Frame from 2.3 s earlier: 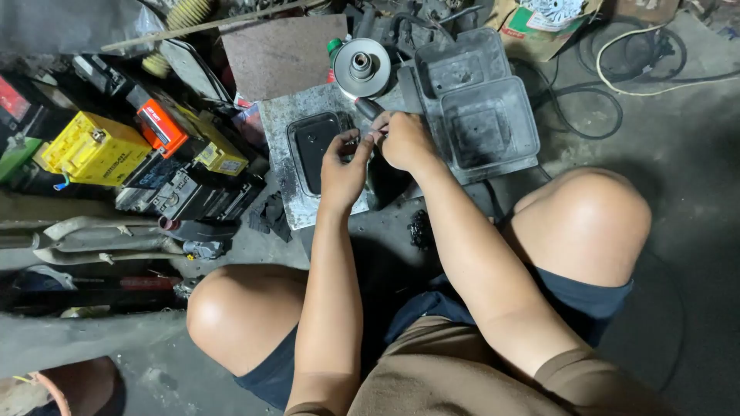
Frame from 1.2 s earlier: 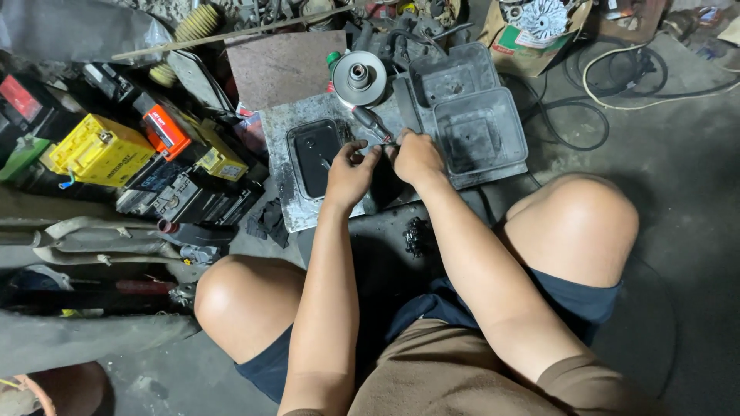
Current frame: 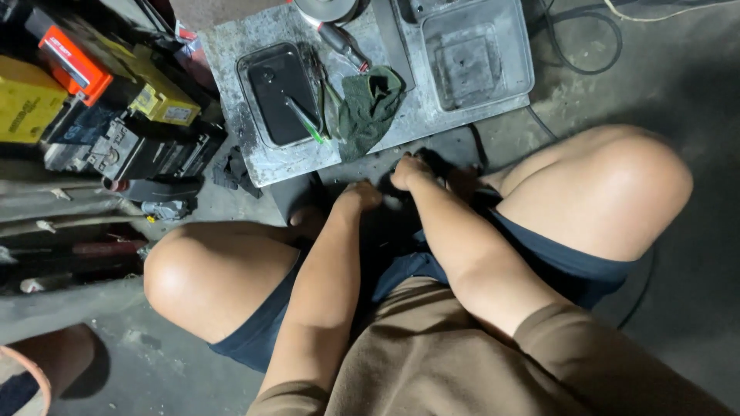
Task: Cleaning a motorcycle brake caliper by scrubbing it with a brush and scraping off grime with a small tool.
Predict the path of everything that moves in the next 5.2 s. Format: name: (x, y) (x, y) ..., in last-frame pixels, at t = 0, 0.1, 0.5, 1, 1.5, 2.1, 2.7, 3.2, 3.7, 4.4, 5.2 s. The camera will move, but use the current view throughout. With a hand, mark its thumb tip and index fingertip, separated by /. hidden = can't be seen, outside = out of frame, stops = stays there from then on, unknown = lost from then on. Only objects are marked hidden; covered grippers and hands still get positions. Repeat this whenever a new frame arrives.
black brake caliper: hidden hidden (406, 191) (404, 206) (392, 193) (315, 92) (285, 94) (247, 72) (256, 61) (260, 50) (260, 64)
left hand: (381, 191)/(370, 192) (384, 198)/(369, 199) (392, 205)/(386, 202) (393, 211)/(382, 214) (338, 134)/(340, 129) (257, 72)/(309, 57) (219, 82)/(290, 27) (192, 81)/(236, 20) (195, 76)/(258, 23) (215, 64)/(242, 13) (231, 84)/(267, 47)
right hand: (394, 173)/(407, 159) (399, 175)/(411, 160) (421, 172)/(425, 179) (398, 184)/(405, 184) (377, 197)/(397, 160) (332, 136)/(318, 65) (328, 74)/(316, 41) (334, 69)/(323, 48) (292, 100)/(282, 78) (306, 73)/(302, 65) (310, 80)/(308, 67)

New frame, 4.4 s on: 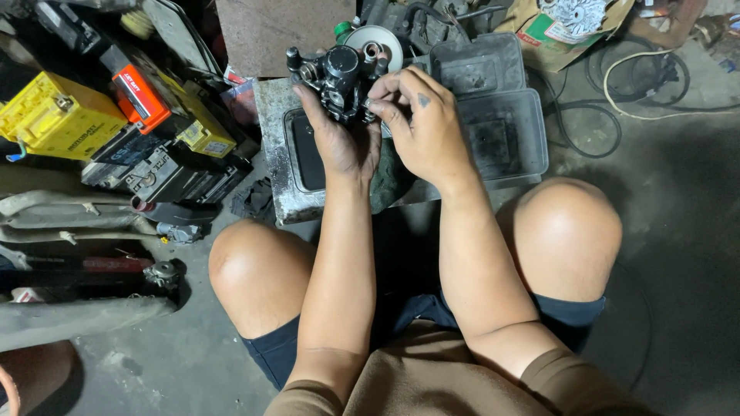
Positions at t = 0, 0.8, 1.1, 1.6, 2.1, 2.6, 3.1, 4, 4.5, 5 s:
black brake caliper: (339, 83) (334, 94) (336, 99) (354, 108) (394, 92) (360, 109) (339, 116) (332, 113) (329, 111) (325, 111)
left hand: (296, 89)/(327, 54) (304, 107)/(337, 82) (293, 113)/(332, 82) (292, 115)/(337, 82) (317, 109)/(352, 83) (343, 105)/(347, 68) (306, 112)/(330, 80) (301, 104)/(330, 77) (300, 102)/(328, 81) (298, 105)/(321, 83)
right hand: (377, 106)/(377, 99) (376, 112)/(378, 102) (380, 94)/(383, 74) (355, 124)/(366, 73) (445, 63)/(411, 70) (395, 84)/(358, 83) (378, 96)/(381, 114) (382, 124)/(382, 118) (377, 125)/(376, 115) (373, 133)/(365, 110)

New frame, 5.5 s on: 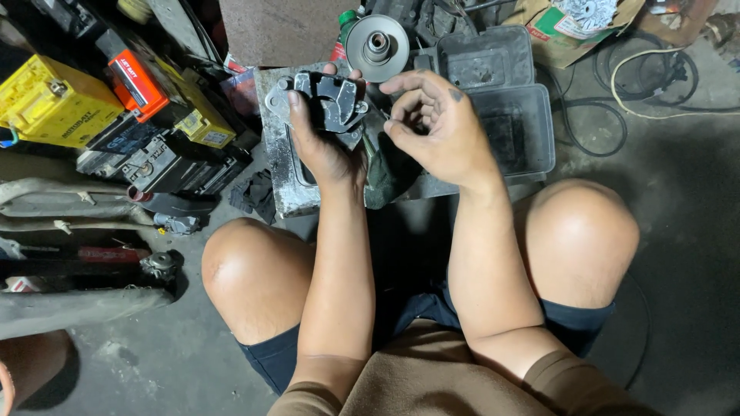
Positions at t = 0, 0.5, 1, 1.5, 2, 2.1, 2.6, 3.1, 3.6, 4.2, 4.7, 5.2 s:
thin metal retaining pin: hidden hidden hidden (368, 119) (372, 116) (372, 112) (420, 84) (418, 78) (400, 83) (518, 38) (479, 63) (462, 74)
left hand: (291, 95)/(326, 70) (289, 100)/(312, 67) (277, 107)/(314, 66) (277, 108)/(316, 66) (274, 106)/(317, 67) (274, 105)/(316, 69) (270, 105)/(310, 70) (278, 102)/(317, 69) (290, 96)/(324, 69) (288, 96)/(321, 70) (292, 96)/(326, 69) (295, 95)/(328, 71)
right hand: (391, 131)/(387, 90) (407, 100)/(411, 88) (389, 118)/(380, 110) (372, 128)/(368, 113) (376, 120)/(374, 113) (383, 115)/(379, 106) (417, 97)/(406, 93) (425, 87)/(413, 82) (417, 91)/(412, 79) (524, 47)/(527, 32) (492, 66)/(491, 53) (474, 73)/(463, 63)

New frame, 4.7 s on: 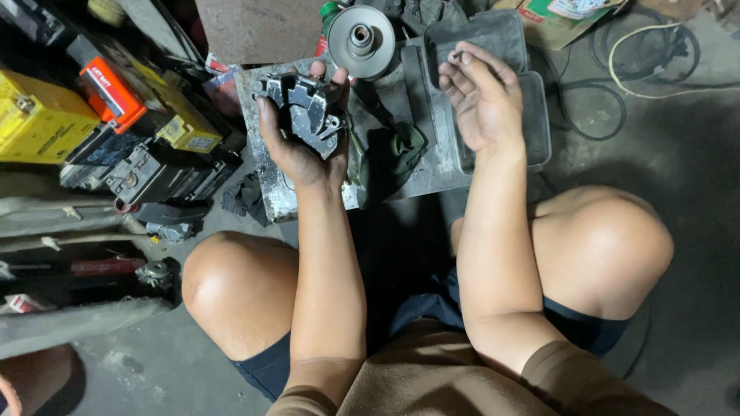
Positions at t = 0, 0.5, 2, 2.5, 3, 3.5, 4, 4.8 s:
dark green rag: (391, 154) (391, 154) (382, 158) (389, 157) (381, 161) stops
thin metal retaining pin: (454, 57) (436, 69) hidden hidden hidden hidden hidden hidden
right hand: (468, 58)/(466, 45) (448, 67)/(437, 58) (391, 139)/(401, 115) (422, 148)/(410, 139) (398, 137)/(409, 126) (389, 121)/(378, 125) (385, 126)/(379, 123) (388, 133)/(386, 123)

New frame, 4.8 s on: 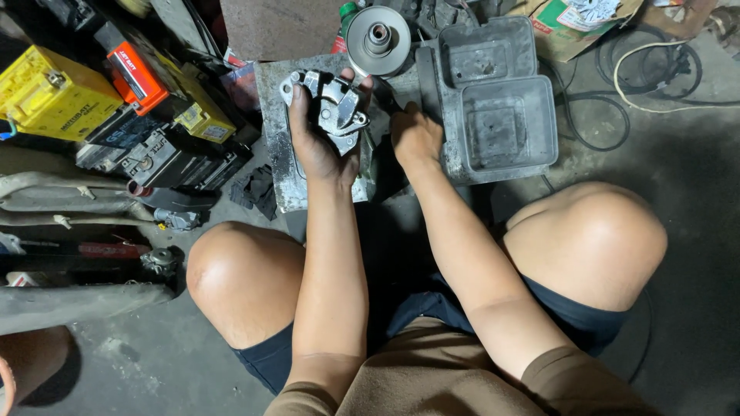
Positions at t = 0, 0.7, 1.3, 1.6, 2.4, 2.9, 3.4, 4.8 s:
dark green rag: (388, 162) (390, 162) (391, 163) (400, 159) (397, 161) (396, 161) (396, 160) (433, 166)
right hand: (403, 133)/(400, 123) (400, 124)/(407, 125) (404, 129)/(410, 123) (420, 139)/(431, 122) (420, 137)/(421, 119) (423, 127)/(411, 116) (424, 125)/(416, 126) (471, 99)/(464, 77)

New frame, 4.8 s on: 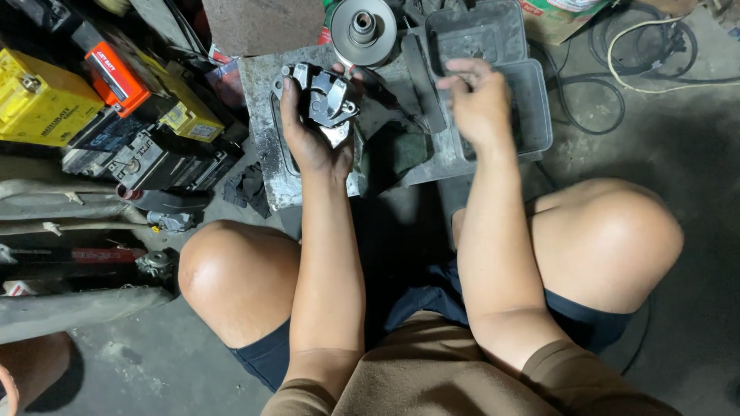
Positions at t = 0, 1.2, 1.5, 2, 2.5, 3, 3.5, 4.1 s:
left hand: (284, 82)/(311, 65) (290, 84)/(314, 67) (291, 84)/(315, 68) (292, 85)/(318, 68) (273, 87)/(325, 59) (279, 86)/(334, 64) (251, 104)/(299, 54) (250, 108)/(301, 69)
right hand: (459, 89)/(451, 66) (510, 89)/(509, 82) (508, 87)/(505, 82) (501, 102)/(498, 87) (464, 62)/(465, 57) (359, 136)/(361, 109) (352, 121)/(357, 91) (336, 127)/(347, 83)

